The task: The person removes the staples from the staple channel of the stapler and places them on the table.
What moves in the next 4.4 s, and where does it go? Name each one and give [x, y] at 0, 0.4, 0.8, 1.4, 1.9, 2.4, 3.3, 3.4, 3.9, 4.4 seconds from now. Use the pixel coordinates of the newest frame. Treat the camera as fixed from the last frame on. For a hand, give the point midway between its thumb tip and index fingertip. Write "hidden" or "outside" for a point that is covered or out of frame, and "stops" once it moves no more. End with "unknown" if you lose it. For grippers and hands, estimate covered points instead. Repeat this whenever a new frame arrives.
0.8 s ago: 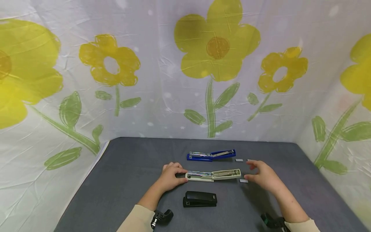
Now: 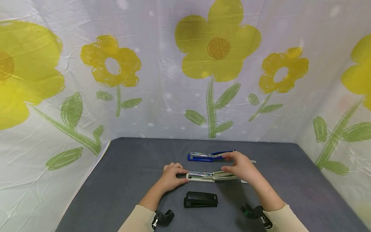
silver staple strip: hidden hidden [195, 173] [195, 174] [195, 173] [193, 173] [194, 172] [196, 170] [200, 167] [211, 165]
right hand: [218, 162] [205, 165] [198, 173] [195, 177] [193, 175] [191, 171] [193, 171] [195, 170] [200, 167] [211, 166]

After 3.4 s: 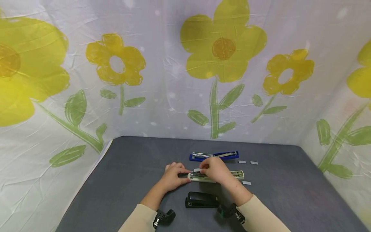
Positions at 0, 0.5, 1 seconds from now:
silver staple strip: [198, 170] [202, 168] [213, 166]
right hand: [196, 170] [202, 168] [213, 167]

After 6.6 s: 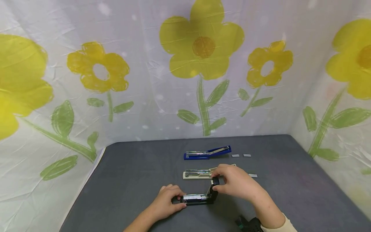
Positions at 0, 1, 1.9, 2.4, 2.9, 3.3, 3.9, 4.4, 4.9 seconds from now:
black stapler: [201, 198] [206, 199] [195, 204] stops
right hand: [208, 183] [233, 193] [224, 185] [206, 186] [197, 197] [199, 201] [196, 198] [191, 194] [192, 195]

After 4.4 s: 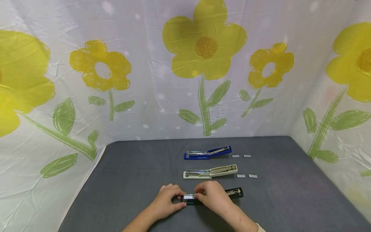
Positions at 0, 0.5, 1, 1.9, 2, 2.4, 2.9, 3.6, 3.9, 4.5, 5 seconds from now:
silver staple strip: [195, 197] [195, 196] [198, 195] [218, 187] [221, 186] [231, 186] [249, 188] [246, 196] [243, 198] stops
right hand: [191, 194] [193, 195] [195, 195] [216, 187] [219, 187] [230, 187] [247, 189] [243, 196] [240, 197] [243, 193] [238, 182]

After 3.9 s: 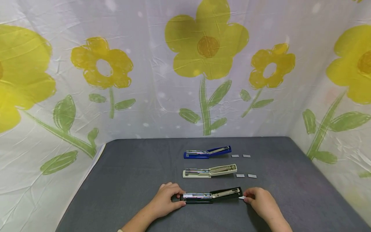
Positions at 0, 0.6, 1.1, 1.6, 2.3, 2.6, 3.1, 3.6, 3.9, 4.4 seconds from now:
right hand: [239, 197] [242, 192] [238, 181] [216, 179] [192, 195] [190, 198] [189, 198] [188, 196] stops

